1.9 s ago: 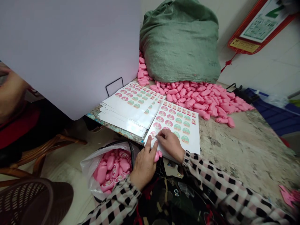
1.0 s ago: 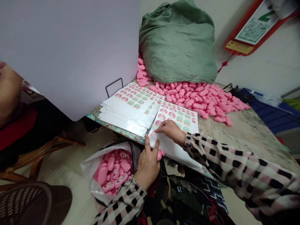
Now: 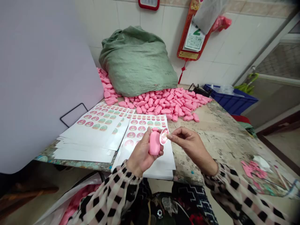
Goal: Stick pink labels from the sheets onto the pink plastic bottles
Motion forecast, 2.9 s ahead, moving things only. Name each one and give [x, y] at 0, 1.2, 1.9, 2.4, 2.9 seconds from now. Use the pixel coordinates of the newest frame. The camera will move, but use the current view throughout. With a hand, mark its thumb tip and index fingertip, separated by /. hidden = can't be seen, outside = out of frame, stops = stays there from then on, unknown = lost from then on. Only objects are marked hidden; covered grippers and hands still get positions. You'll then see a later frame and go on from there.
pink plastic bottle: [155, 142] [162, 137] [162, 139] [159, 150] hidden
pink oval label: [164, 136] [163, 139] [162, 138] [159, 149] hidden
left hand: [150, 127]/[160, 131] [158, 123]/[170, 127] [170, 146]/[166, 139] [164, 144]/[164, 143] unknown
right hand: [169, 137]/[173, 139] [168, 137]/[170, 140] [173, 134]/[175, 134] [159, 135]/[161, 136] [170, 159]/[167, 152]

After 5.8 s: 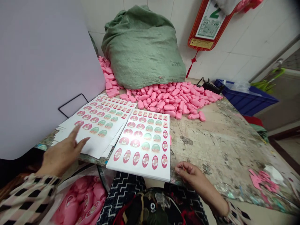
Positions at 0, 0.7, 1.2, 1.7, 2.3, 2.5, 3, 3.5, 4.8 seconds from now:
partly used sticker sheet: [95, 124] [95, 124] [95, 119] [101, 110] [103, 117] [99, 120] [98, 123] [98, 122] [97, 120]
left hand: [91, 139]/[81, 127] [127, 148]/[125, 137] [108, 128]/[114, 118] [95, 121]/[98, 123] [108, 130]/[105, 122] [108, 134]/[105, 127] [117, 136]/[114, 126] [114, 137]/[112, 126] [114, 137]/[115, 130]
right hand: [176, 168]/[177, 172] [174, 165]/[172, 160] [175, 164]/[172, 161] [175, 168]/[171, 163] [176, 169]/[171, 163] [175, 169]/[172, 163] [175, 169]/[172, 164] [176, 169]/[172, 164] [175, 162]/[173, 164]

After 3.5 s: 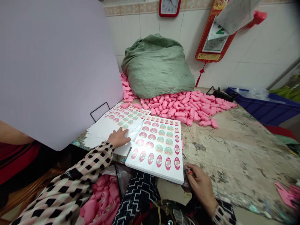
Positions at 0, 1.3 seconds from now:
right hand: [188, 173]/[184, 168] [187, 166]/[185, 168]

